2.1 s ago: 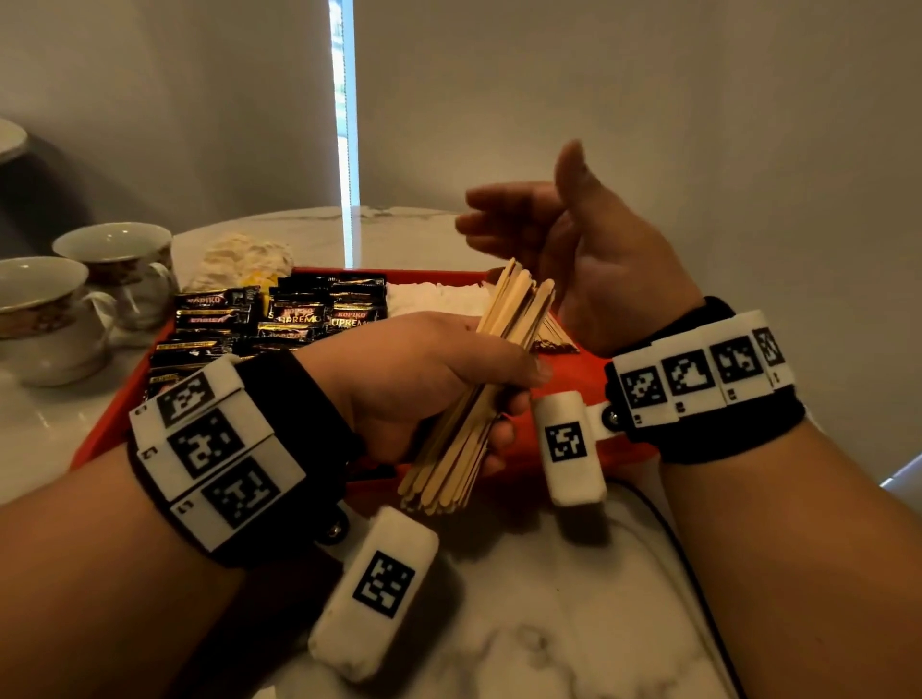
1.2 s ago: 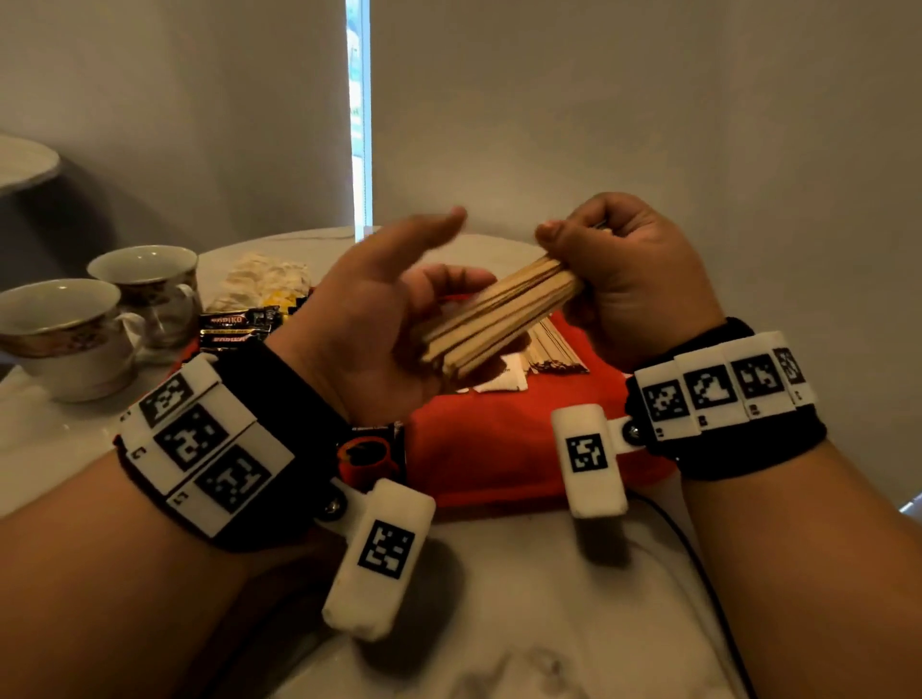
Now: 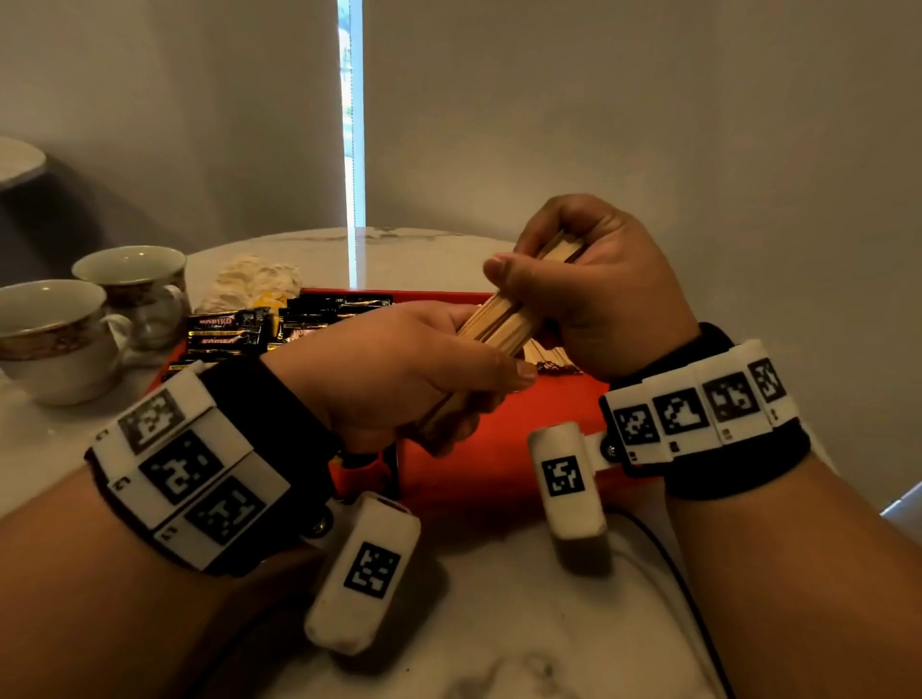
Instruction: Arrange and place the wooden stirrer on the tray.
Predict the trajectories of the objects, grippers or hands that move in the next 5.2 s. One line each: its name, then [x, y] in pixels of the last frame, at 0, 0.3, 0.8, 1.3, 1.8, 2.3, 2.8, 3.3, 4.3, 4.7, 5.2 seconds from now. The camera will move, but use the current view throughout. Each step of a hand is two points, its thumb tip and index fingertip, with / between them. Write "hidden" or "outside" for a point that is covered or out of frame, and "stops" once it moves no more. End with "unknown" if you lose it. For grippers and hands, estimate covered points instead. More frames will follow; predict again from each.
bundle of wooden stirrers: [497, 331] [505, 327] [523, 326] [513, 311] [506, 324] [481, 330] [422, 276] [479, 301] [412, 394] [429, 377] [509, 295]
left hand: [531, 385]/[515, 376] [527, 391]/[506, 380] [518, 393]/[493, 400] [530, 359]/[534, 347] [508, 367]/[533, 377] [486, 305]/[502, 329] [336, 178]/[430, 199] [476, 253]/[508, 324] [506, 338]/[506, 407] [462, 304]/[493, 374] [390, 240]/[444, 298]
right hand: [485, 269]/[525, 267] [685, 97]/[553, 168] [544, 204]/[525, 235] [647, 140]/[527, 243] [686, 147]/[516, 154] [485, 281]/[518, 290] [463, 235]/[483, 271] [508, 235]/[540, 267] [511, 459]/[470, 361] [525, 399]/[510, 380] [530, 322]/[549, 325]

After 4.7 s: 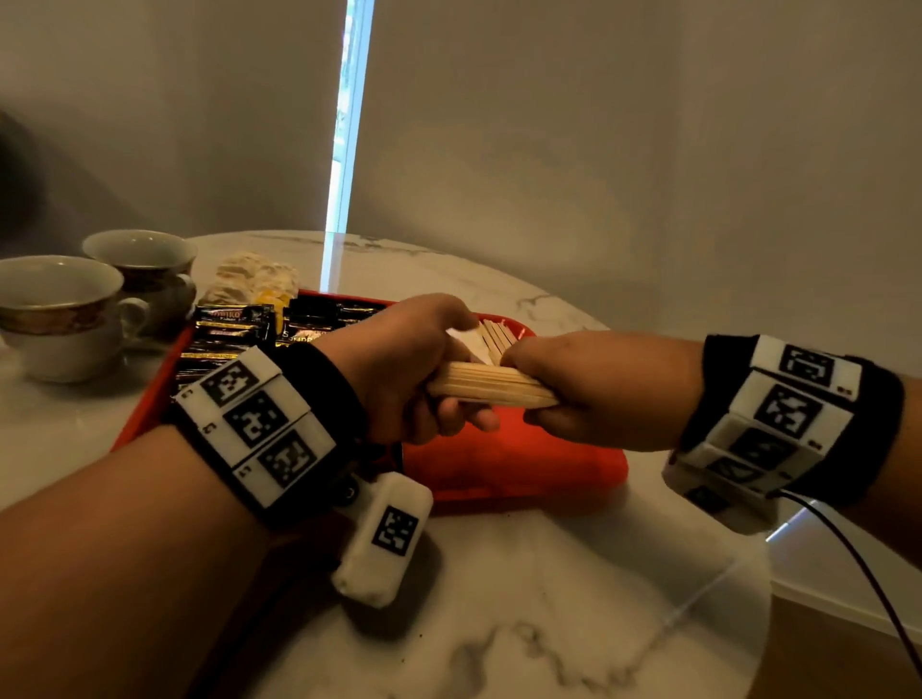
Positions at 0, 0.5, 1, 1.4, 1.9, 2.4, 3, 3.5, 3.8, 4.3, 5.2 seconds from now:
bundle of wooden stirrers: [516, 386] [524, 325] [506, 337] [509, 347] [508, 348] [493, 344] [502, 345] [499, 343] [503, 346] [473, 270] [473, 270]
red plastic tray: [382, 399] [382, 399] [382, 399] [382, 399] [382, 399] [382, 399] [382, 399] [382, 399] [382, 399] [382, 399] [470, 348]
left hand: [476, 325]/[494, 388] [414, 262]/[452, 317] [415, 262]/[451, 312] [411, 270]/[446, 319] [413, 269]/[448, 319] [414, 267]/[449, 318] [419, 272]/[453, 323] [418, 273]/[451, 323] [421, 276]/[456, 326] [475, 316]/[500, 369] [448, 335]/[442, 374]
right hand: [523, 411]/[511, 394] [513, 344]/[529, 348] [497, 340]/[519, 341] [502, 333]/[525, 331] [499, 346]/[523, 334] [504, 388]/[501, 317] [518, 389]/[514, 319] [514, 387]/[508, 324] [529, 386]/[517, 321] [590, 402]/[602, 406] [607, 383]/[621, 393]

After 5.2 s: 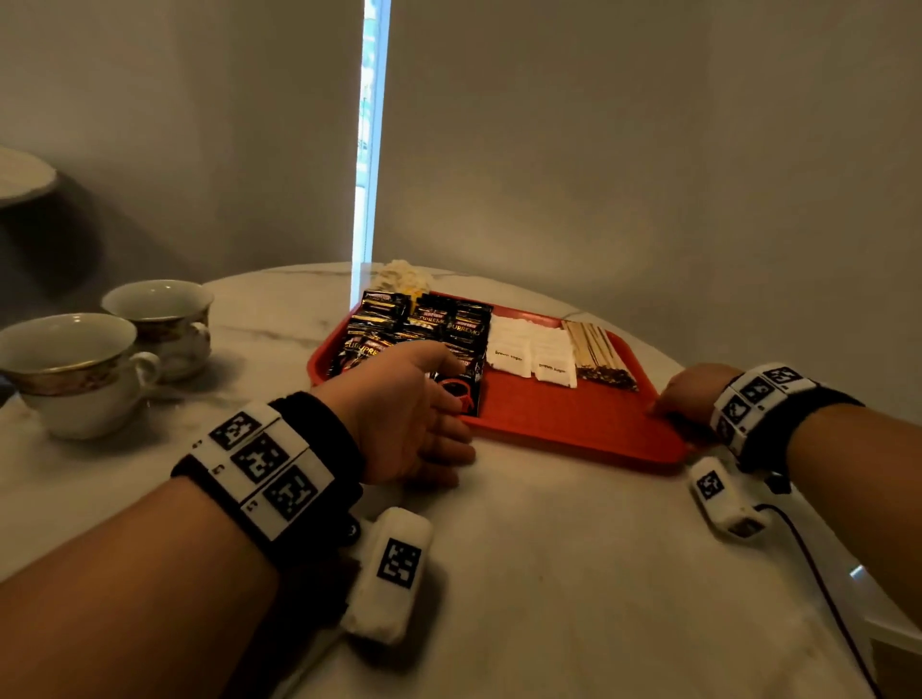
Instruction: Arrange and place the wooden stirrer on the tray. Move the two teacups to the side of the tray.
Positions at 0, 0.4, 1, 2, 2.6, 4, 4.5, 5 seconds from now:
red plastic tray: [494, 378] [407, 323] [387, 312] stops
white teacup with patterned band: [75, 375] [75, 375] [75, 375] [75, 375] [75, 375] [482, 228] [576, 298] [564, 311]
white teacup with patterned band: [163, 327] [163, 327] [163, 327] [163, 327] [163, 327] [625, 292] [617, 326] [614, 327]
left hand: [465, 372]/[464, 410] [357, 314]/[363, 339] [332, 308]/[343, 325] [324, 295]/[327, 303] [249, 329]/[259, 327] [515, 248]/[524, 250] [592, 326]/[595, 323] [588, 333]/[586, 343]
right hand: [649, 409]/[666, 420] [554, 375]/[550, 367] [525, 365]/[514, 350] [538, 336]/[525, 344] [317, 326]/[318, 329] [642, 303]/[633, 308] [626, 329]/[614, 327] [615, 336]/[603, 337]

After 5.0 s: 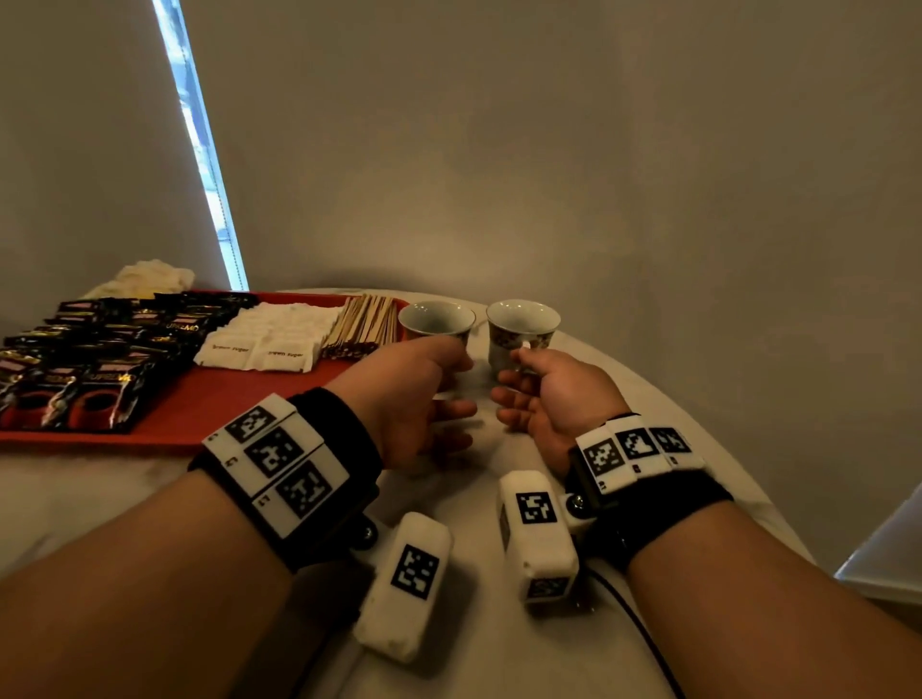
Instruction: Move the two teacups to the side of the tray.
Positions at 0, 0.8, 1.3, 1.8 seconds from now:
left hand: [469, 362]/[476, 372] [501, 368]/[502, 363] [488, 370]/[483, 365] [478, 367]/[475, 363]
right hand: [520, 351]/[506, 354] [506, 339]/[500, 339] stops

